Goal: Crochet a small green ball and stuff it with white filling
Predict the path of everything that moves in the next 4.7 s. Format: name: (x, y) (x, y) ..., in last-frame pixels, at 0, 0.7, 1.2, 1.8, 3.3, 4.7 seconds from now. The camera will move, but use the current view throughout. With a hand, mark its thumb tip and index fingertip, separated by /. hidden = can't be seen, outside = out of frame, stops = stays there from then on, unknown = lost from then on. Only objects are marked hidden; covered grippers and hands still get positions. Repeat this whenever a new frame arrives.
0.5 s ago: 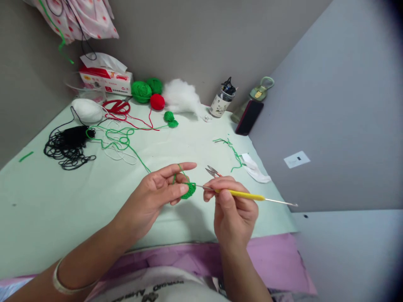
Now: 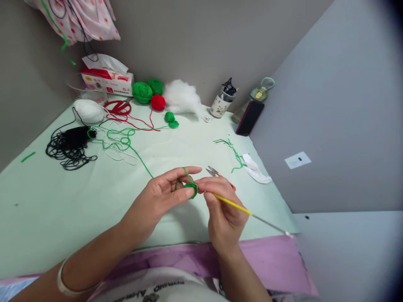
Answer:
yellow-handled crochet hook: (232, 204) (230, 188) (229, 186) (207, 228) (242, 205) (212, 239)
left hand: (195, 188)/(199, 170) (196, 193)/(202, 174) (194, 191)/(197, 166) (193, 182)/(195, 161) (184, 189)/(192, 173) (186, 188)/(193, 162)
right hand: (205, 192)/(197, 188) (214, 185)/(206, 186) (214, 182)/(204, 184) (195, 197)/(188, 189) (213, 198)/(202, 197) (194, 204)/(185, 197)

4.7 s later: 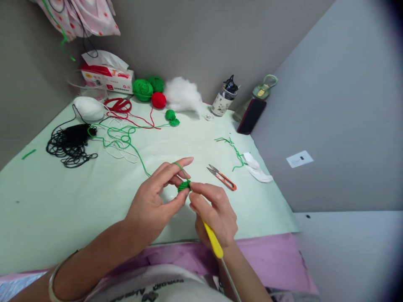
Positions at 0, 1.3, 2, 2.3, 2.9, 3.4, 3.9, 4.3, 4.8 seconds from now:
yellow-handled crochet hook: (213, 238) (238, 188) (242, 190) (228, 186) (224, 183) (230, 180) (243, 188) (228, 229) (242, 191)
small green crochet piece: (184, 186) (180, 185) (184, 181) (192, 190) (189, 191) (192, 192) (187, 192) (185, 186) (186, 188)
left hand: (187, 186)/(194, 160) (182, 188)/(192, 166) (191, 178)/(195, 166) (197, 186)/(203, 170) (199, 199)/(205, 176) (194, 189)/(201, 171) (189, 191)/(197, 172) (188, 188)/(197, 174) (189, 182)/(195, 167)
right hand: (195, 202)/(186, 195) (220, 186)/(210, 187) (219, 183)/(213, 181) (208, 182)/(201, 181) (210, 180)/(204, 183) (218, 178)/(209, 182) (220, 187)/(209, 188) (199, 202)/(189, 196) (224, 186)/(215, 185)

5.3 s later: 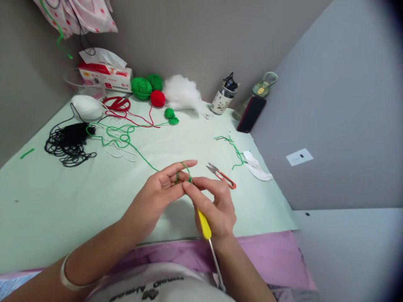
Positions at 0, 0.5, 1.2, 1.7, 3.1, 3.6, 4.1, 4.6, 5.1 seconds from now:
yellow-handled crochet hook: (204, 224) (238, 184) (233, 182) (236, 179) (238, 179) (237, 178) (245, 194) (247, 216) (237, 179)
small green crochet piece: (187, 185) (179, 194) (194, 192) (188, 192) (191, 192) (193, 196) (187, 195) (187, 187) (194, 200)
left hand: (195, 180)/(197, 162) (181, 184)/(196, 183) (198, 196)/(204, 169) (191, 190)/(200, 166) (194, 188)/(196, 159) (196, 193)/(197, 158) (189, 192)/(194, 163) (186, 186)/(192, 158) (194, 203)/(200, 166)
right hand: (194, 194)/(187, 184) (222, 182)/(213, 182) (215, 180)/(208, 181) (221, 180)/(212, 183) (220, 179)/(209, 181) (219, 180)/(212, 184) (218, 192)/(207, 195) (216, 201)/(201, 202) (228, 179)/(219, 186)

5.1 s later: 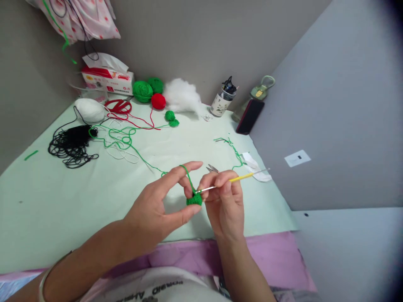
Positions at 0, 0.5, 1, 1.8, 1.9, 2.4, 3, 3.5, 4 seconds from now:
yellow-handled crochet hook: (236, 180) (232, 177) (236, 190) (236, 230) (218, 239) (241, 185) (241, 237) (244, 213) (217, 247)
small green crochet piece: (195, 200) (198, 206) (193, 198) (184, 191) (186, 195) (192, 195) (187, 191) (187, 192) (184, 188)
left hand: (194, 202)/(199, 167) (203, 212)/(206, 176) (195, 195)/(193, 158) (187, 191)/(190, 161) (190, 194)/(194, 165) (193, 189)/(192, 162) (185, 188)/(186, 165) (185, 189)/(188, 165) (182, 189)/(189, 170)
right hand: (226, 179)/(218, 186) (230, 178)/(220, 188) (214, 188)/(207, 188) (203, 205)/(191, 205) (199, 202)/(187, 201) (225, 185)/(215, 189) (207, 208)/(194, 207) (212, 202)/(201, 201) (192, 206)/(181, 206)

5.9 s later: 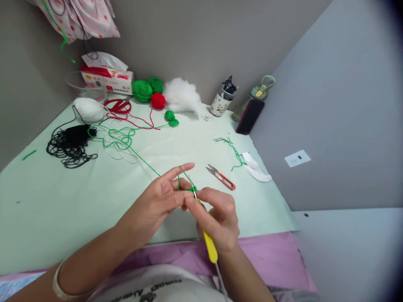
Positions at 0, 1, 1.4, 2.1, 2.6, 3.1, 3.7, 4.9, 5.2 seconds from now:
yellow-handled crochet hook: (208, 240) (235, 200) (228, 207) (237, 179) (228, 183) (229, 181) (232, 183) (205, 232) (228, 226)
left hand: (195, 190)/(194, 165) (194, 189)/(196, 161) (196, 188)/(190, 154) (190, 187)/(200, 171) (198, 194)/(196, 167) (196, 193)/(188, 157) (194, 192)/(185, 152) (194, 188)/(187, 156) (196, 191)/(188, 159)
right hand: (194, 201)/(183, 196) (208, 190)/(200, 187) (201, 192)/(192, 187) (223, 178)/(215, 182) (208, 182)/(202, 182) (213, 180)/(205, 183) (214, 183)/(206, 184) (194, 200)/(183, 193) (201, 202)/(194, 196)

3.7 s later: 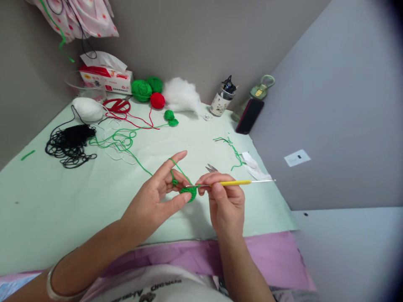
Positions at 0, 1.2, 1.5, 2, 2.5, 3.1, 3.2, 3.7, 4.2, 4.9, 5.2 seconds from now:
yellow-handled crochet hook: (232, 183) (204, 231) (227, 225) (233, 180) (234, 189) (245, 225) (240, 228) (234, 235) (238, 228) (234, 189) (229, 205)
small green crochet piece: (189, 194) (188, 188) (188, 196) (206, 189) (199, 204) (194, 191) (193, 189) (195, 197) (195, 196) (193, 197) (194, 193)
left hand: (193, 192)/(184, 152) (193, 187)/(186, 155) (195, 191)/(187, 159) (182, 186)/(187, 163) (179, 161)/(173, 186) (194, 186)/(201, 170) (198, 190)/(201, 165) (201, 187)/(204, 164) (199, 188)/(204, 168) (195, 192)/(206, 171) (199, 187)/(202, 167)
right hand: (213, 183)/(206, 184) (193, 200)/(182, 193) (200, 202)/(194, 196) (221, 180)/(214, 183) (221, 191)/(215, 194) (214, 202)/(205, 197) (210, 202)/(202, 197) (208, 203)/(203, 197) (210, 203)/(204, 196) (218, 186)/(210, 188) (202, 192)/(195, 186)

